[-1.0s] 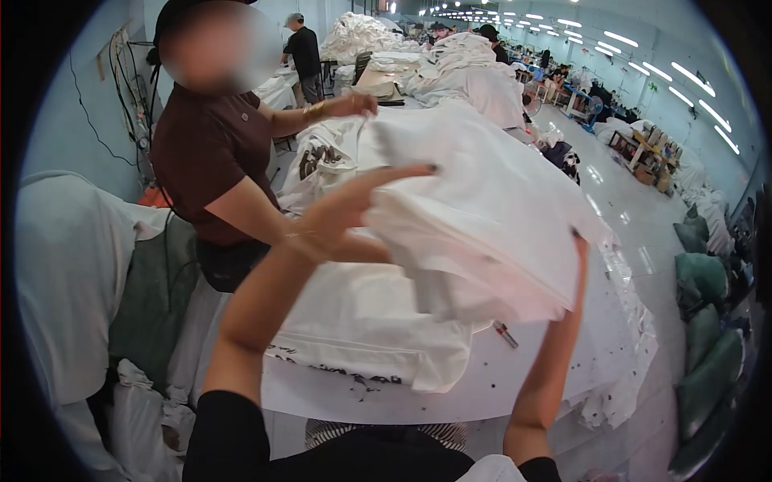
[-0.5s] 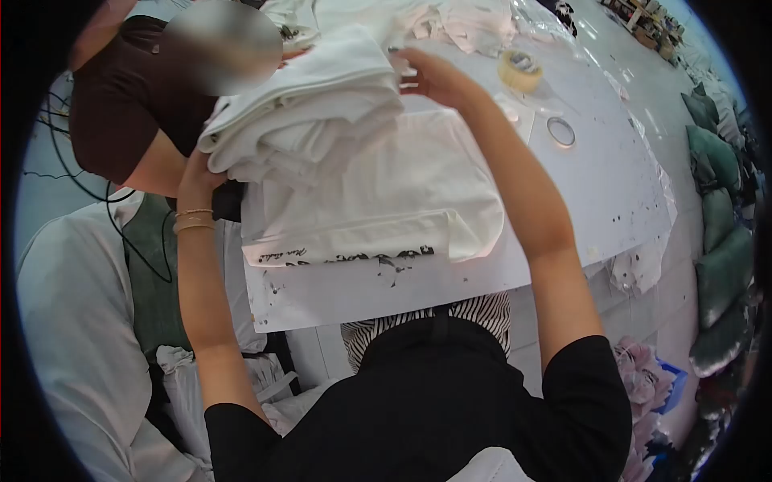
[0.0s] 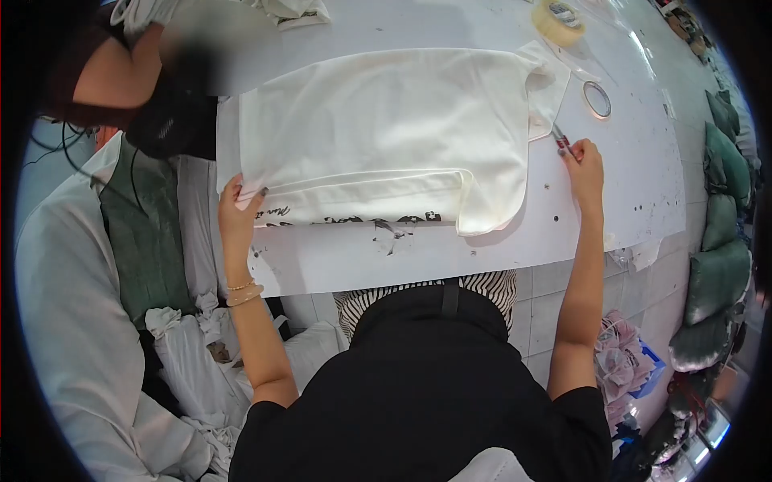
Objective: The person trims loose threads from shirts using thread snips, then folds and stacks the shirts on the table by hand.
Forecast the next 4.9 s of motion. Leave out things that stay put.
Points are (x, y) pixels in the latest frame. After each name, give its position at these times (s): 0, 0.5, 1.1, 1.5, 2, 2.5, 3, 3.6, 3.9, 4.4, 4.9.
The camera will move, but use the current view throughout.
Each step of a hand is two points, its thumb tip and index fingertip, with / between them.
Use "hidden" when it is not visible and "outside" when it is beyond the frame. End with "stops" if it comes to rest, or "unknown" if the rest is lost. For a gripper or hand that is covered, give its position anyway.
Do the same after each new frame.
white T-shirt with dark lettering: (386, 139) (386, 136) (402, 194) (405, 230) (405, 190) (407, 189) (402, 195) (115, 154) (64, 204) (325, 44) (371, 95)
red-handled thread snips: (563, 142) (607, 138) stops
left hand: (251, 189)/(237, 174) (236, 216)/(235, 204) (271, 149)/(265, 135) (309, 223)/(296, 200) (289, 170)/(275, 170) (298, 162)/(289, 167) (288, 161)/(288, 152) unknown
right hand: (567, 149)/(576, 147) (480, 227)/(473, 202) (520, 78)/(514, 69) (527, 186)/(526, 174) (542, 89)/(548, 85) (535, 95)/(529, 80) (491, 212)/(487, 149) unknown

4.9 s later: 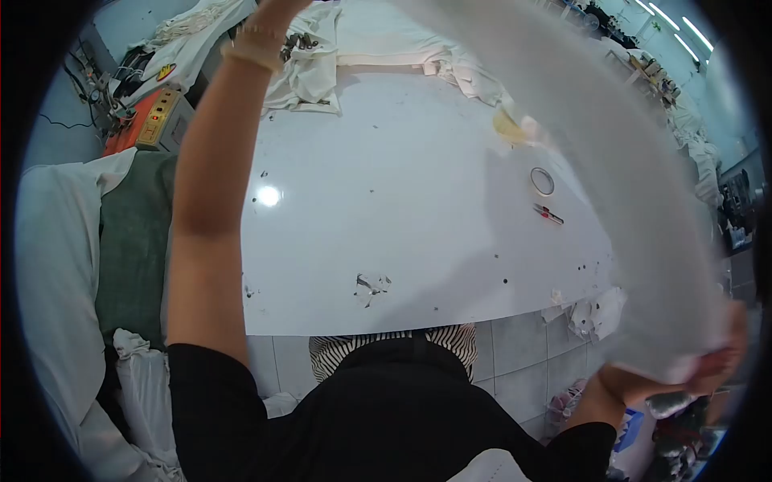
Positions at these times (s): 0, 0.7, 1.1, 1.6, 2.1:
white T-shirt with dark lettering: (366, 175) (378, 207) (367, 224) (366, 229) (376, 185)

